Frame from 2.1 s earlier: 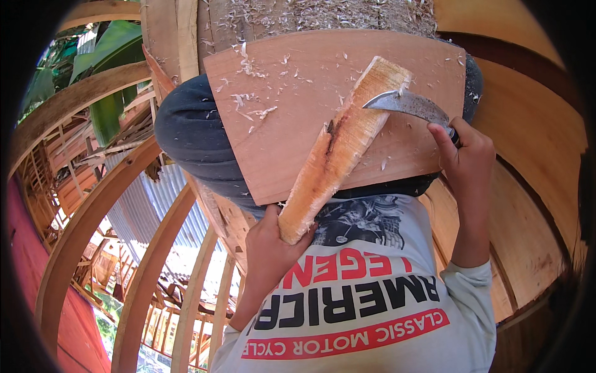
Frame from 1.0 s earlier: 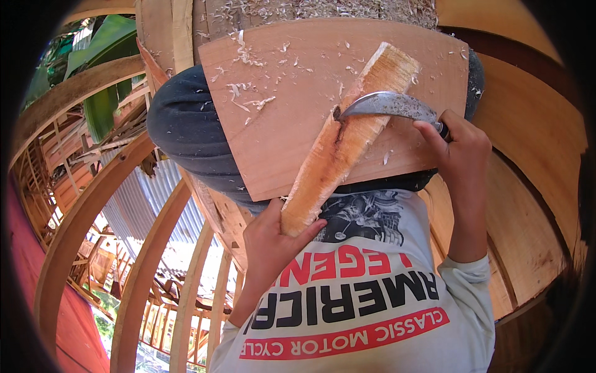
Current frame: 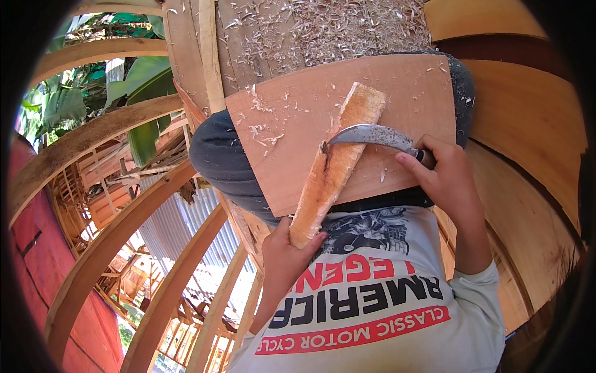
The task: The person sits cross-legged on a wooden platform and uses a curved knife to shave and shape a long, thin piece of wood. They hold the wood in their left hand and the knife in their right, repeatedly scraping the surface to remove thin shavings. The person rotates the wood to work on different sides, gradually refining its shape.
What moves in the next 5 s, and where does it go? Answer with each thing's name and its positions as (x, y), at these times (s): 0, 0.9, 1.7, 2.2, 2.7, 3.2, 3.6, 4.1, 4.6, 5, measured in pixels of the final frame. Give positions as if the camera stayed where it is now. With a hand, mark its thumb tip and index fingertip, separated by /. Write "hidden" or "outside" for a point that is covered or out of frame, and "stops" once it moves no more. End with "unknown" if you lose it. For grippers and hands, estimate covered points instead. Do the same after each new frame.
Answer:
long thin piece of wood: (332, 168) (322, 169) (319, 165) (318, 167) (321, 169) (319, 164) (320, 167) (322, 170) (316, 175) (316, 170)
curved knife: (386, 137) (378, 141) (374, 135) (369, 147) (369, 139) (423, 101) (362, 136) (395, 101) (345, 151) (349, 136)
left hand: (323, 235)/(301, 224) (316, 237)/(296, 227) (314, 237)/(300, 228) (314, 238)/(296, 228) (315, 239)/(295, 227) (313, 236)/(295, 224) (313, 238)/(296, 227) (311, 239)/(294, 229) stops
right hand: (402, 156)/(419, 155) (407, 177)/(398, 171) (407, 178)/(395, 173) (405, 194)/(393, 197) (403, 176)/(396, 190) (427, 152)/(428, 162) (388, 175)/(396, 194) (407, 135)/(405, 147) (370, 188)/(376, 202) (381, 175)/(387, 189)

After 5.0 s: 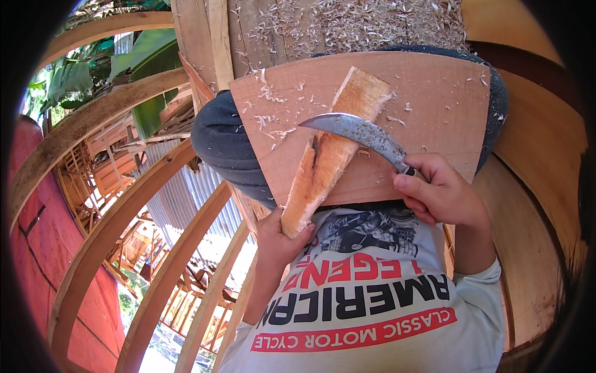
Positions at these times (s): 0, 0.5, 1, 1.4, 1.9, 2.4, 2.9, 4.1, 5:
long thin piece of wood: (328, 157) (327, 155) (328, 150) (320, 149) (327, 145) (336, 144) (330, 138) (458, 105) (408, 89)
curved knife: (367, 133) (448, 71) (406, 93) (368, 148) (386, 121) (377, 126) (416, 80) (527, 69) (444, 77)
left hand: (312, 226)/(298, 208) (312, 224)/(297, 210) (313, 221)/(299, 207) (313, 211)/(301, 198) (317, 212)/(301, 197) (322, 210)/(302, 197) (322, 207)/(300, 193) (449, 164)/(440, 143) (427, 180)/(418, 133)
right hand: (394, 179)/(398, 193) (435, 121)/(432, 129) (404, 147)/(408, 151) (400, 174)/(403, 184) (406, 163)/(406, 184) (414, 154)/(410, 168) (407, 134)/(408, 134) (463, 118)/(481, 112) (430, 125)/(448, 110)

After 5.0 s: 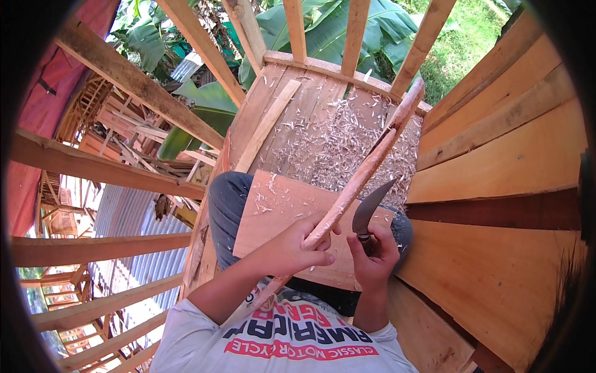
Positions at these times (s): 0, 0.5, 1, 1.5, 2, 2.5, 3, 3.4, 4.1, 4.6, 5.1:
long thin piece of wood: (339, 207) (338, 211) (345, 216) (354, 225) (369, 254) (337, 223) (331, 226) (333, 228) (332, 229) (328, 229) (305, 215)
curved knife: (366, 210) (361, 231) (344, 237) (352, 243) (346, 241) (341, 239) (358, 240) (337, 251) (337, 252) (338, 245) (352, 229)
left hand: (335, 260)/(337, 235) (335, 258)/(335, 230) (344, 261)/(344, 229) (341, 267)/(340, 235) (339, 295)/(344, 275) (322, 265)/(323, 243) (317, 270)/(314, 246) (319, 264)/(313, 239) (316, 268)/(312, 244) (317, 267)/(311, 240) (300, 260)/(299, 238)
right hand: (349, 238)/(363, 230) (356, 231)/(363, 228) (351, 238)/(356, 234) (348, 253)/(365, 247) (418, 223)/(409, 235) (338, 246)/(353, 246) (353, 247)/(362, 246) (331, 259)/(349, 245) (324, 261)/(357, 250) (326, 255)/(360, 246) (349, 234)/(353, 240)

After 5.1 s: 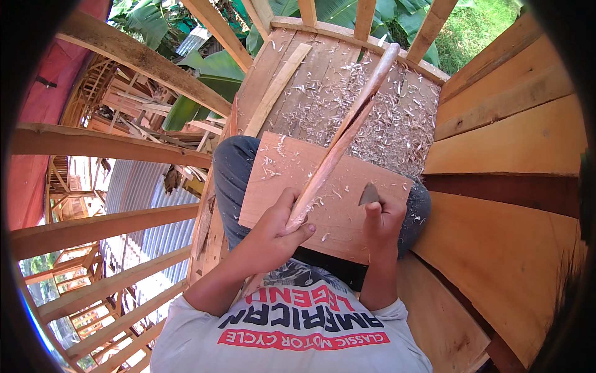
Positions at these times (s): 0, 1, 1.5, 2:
long thin piece of wood: (319, 179) (341, 197) (341, 204) (338, 192)
curved knife: (370, 196) (404, 186) (442, 191) (439, 171)
left hand: (312, 229)/(311, 205) (323, 250)/(323, 204) (266, 250)/(281, 203) (281, 233)/(280, 214)
right hand: (367, 201)/(370, 209) (353, 192)/(355, 191) (413, 182)/(403, 171) (410, 164)/(404, 183)

